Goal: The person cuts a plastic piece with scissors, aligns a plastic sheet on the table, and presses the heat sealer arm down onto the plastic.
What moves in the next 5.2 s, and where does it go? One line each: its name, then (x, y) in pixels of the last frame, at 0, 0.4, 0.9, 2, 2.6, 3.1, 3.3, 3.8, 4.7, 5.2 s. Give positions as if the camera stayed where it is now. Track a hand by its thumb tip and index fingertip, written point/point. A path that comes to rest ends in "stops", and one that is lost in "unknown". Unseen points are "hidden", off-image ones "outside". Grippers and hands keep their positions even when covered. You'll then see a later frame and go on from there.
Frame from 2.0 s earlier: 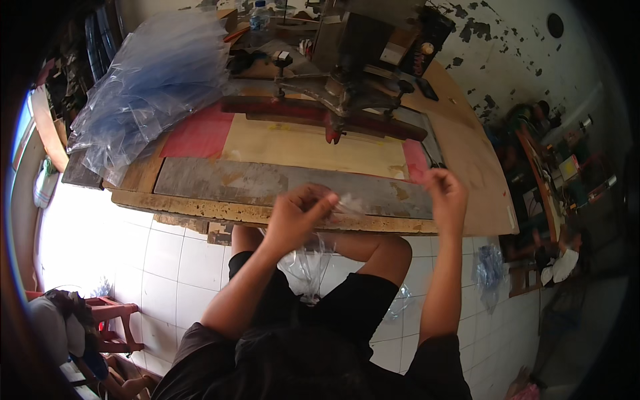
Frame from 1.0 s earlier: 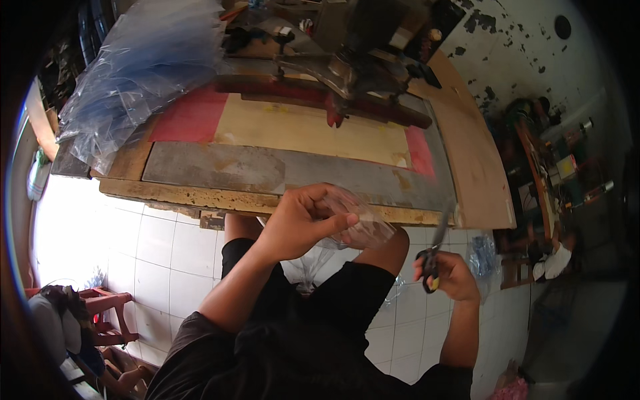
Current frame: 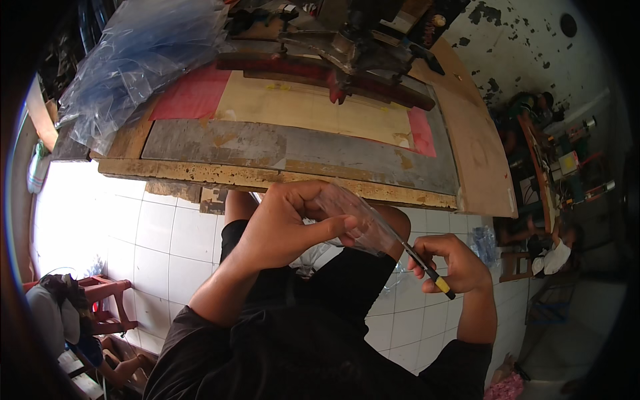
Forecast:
black and yellow scissors: (412, 253) (411, 251) (410, 248) (411, 246) (414, 246) (413, 243) (412, 245) (410, 241) (410, 241) (404, 241)
clear plastic bag: (354, 232) (354, 231) (353, 227) (355, 226) (356, 226) (357, 225) (363, 230) (367, 230) (369, 230) (371, 237)
left hand: (350, 221)/(349, 214) (349, 218)/(349, 217) (345, 218)/(344, 210) (346, 218)/(345, 204) (346, 218)/(348, 199) (346, 219)/(349, 201) (356, 227)/(357, 209) (363, 227)/(363, 209) (361, 229)/(362, 211) (370, 237)/(365, 228)
right hand: (415, 296)/(415, 270) (416, 297)/(414, 270) (416, 293)/(415, 267) (414, 288)/(418, 267) (414, 285)/(424, 267) (415, 281)/(423, 266) (413, 282)/(422, 264) (408, 279)/(415, 260) (407, 275)/(417, 260) (405, 283)/(415, 260)

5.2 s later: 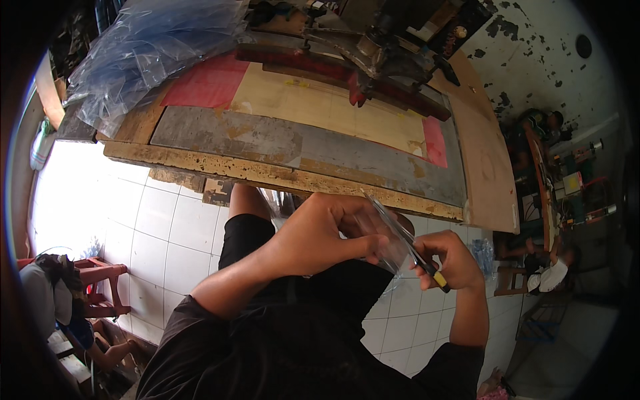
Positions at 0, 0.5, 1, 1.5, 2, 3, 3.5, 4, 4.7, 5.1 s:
left hand: (383, 243)/(379, 234) (385, 243)/(383, 235) (387, 241)/(384, 234) (392, 249)/(383, 246) (393, 252)/(383, 249) (384, 223)/(384, 229) (385, 224)/(384, 229) unknown
right hand: (410, 291)/(422, 269) (406, 288)/(419, 264) (406, 285)/(421, 263) (406, 286)/(420, 263) (403, 284)/(417, 262) (405, 289)/(408, 261) (398, 286)/(414, 266) (398, 281)/(416, 265) (398, 284)/(407, 261) (399, 280)/(412, 262)

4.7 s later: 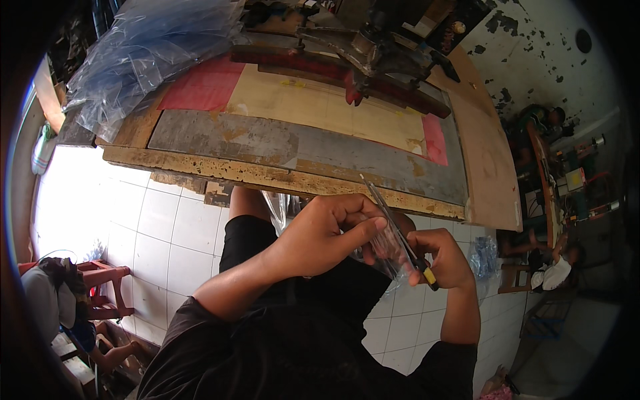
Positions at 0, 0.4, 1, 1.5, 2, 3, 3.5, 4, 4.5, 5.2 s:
black and yellow scissors: (408, 249) (408, 247) (409, 249) (409, 248) (414, 230) (477, 181) (481, 187) stops
clear plastic bag: (386, 252) (387, 252) (387, 252) (388, 250) (390, 247) (366, 224) (360, 228) (353, 243) (349, 259) (365, 279)
right hand: (397, 286)/(407, 262) (398, 281)/(411, 263) (398, 287)/(406, 262) (396, 283)/(411, 262) (401, 273)/(410, 256) (477, 193)/(484, 189) (388, 231)/(384, 207) (471, 199)/(456, 191) (457, 260)/(487, 176) (440, 286)/(441, 249)

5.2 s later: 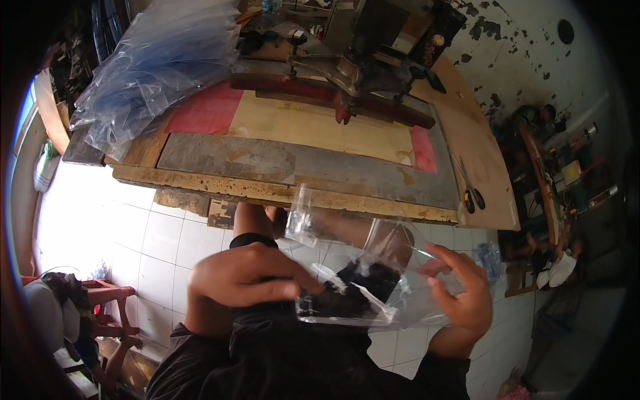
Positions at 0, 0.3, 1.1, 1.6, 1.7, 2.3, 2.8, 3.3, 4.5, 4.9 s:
clear plastic bag: (360, 275) (368, 270) (343, 272) (347, 254) (344, 260) (336, 261) (333, 267) (350, 252) (351, 260) (354, 260)
left hand: (296, 281)/(315, 286) (322, 251)/(331, 221) (340, 240)/(343, 251) (323, 235)/(338, 250) (324, 232)/(338, 247) (351, 261)/(352, 258) (344, 230)/(357, 231) (342, 232)/(349, 227) (354, 250)/(360, 238) (353, 249)/(350, 227)
right hand: (434, 281)/(429, 245) (450, 277)/(427, 254) (414, 261)/(391, 252) (381, 253)/(360, 241) (372, 264)/(356, 244) (359, 271)/(367, 240) (325, 280)/(381, 218) (379, 258)/(388, 228) (368, 244)/(371, 233) (377, 239)/(380, 231)

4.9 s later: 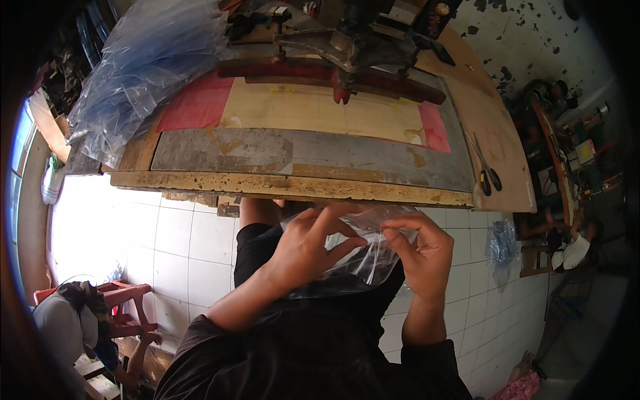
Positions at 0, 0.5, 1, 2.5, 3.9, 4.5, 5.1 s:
clear plastic bag: (360, 255) (362, 251) (346, 234) (338, 204) (349, 205) stops
left hand: (360, 242)/(355, 219) (294, 220)/(290, 209) (283, 146)/(279, 137) (281, 145)/(283, 127) (275, 142)/(277, 126) stops
right hand: (386, 231)/(388, 223) (450, 219)/(450, 213) (435, 155)/(432, 154) (429, 156)/(426, 148) (429, 189)/(417, 170) (430, 192)/(432, 187) (431, 171)/(437, 172)

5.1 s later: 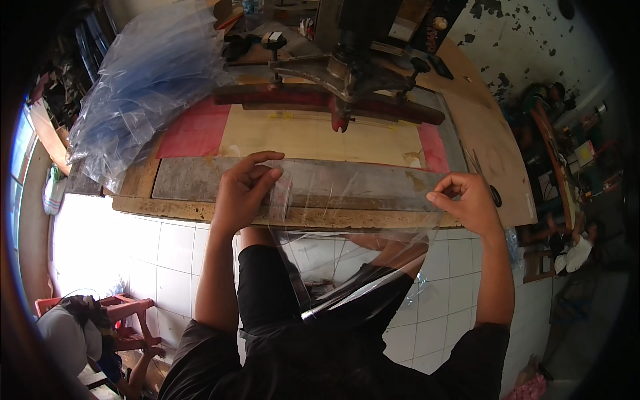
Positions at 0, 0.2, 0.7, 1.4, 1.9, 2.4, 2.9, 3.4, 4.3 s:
clear plastic bag: (350, 235) (351, 235) (352, 235) (342, 227) (332, 218) (331, 214) (338, 200) (338, 187) (337, 179)
left hand: (276, 174)/(278, 157) (278, 174)/(278, 158) (278, 172)/(278, 156) (280, 159)/(276, 139) (268, 144)/(278, 134) (274, 157)/(280, 140) (278, 165)/(276, 141) (268, 158)/(275, 132) (259, 163)/(280, 130)
right hand: (430, 196)/(437, 197) (433, 196)/(439, 195) (438, 198)/(443, 190) (418, 159)/(424, 154) (398, 145)/(396, 141) (397, 146)/(398, 144) (400, 166)/(395, 153) (401, 159)/(396, 143) (401, 154)/(398, 141)

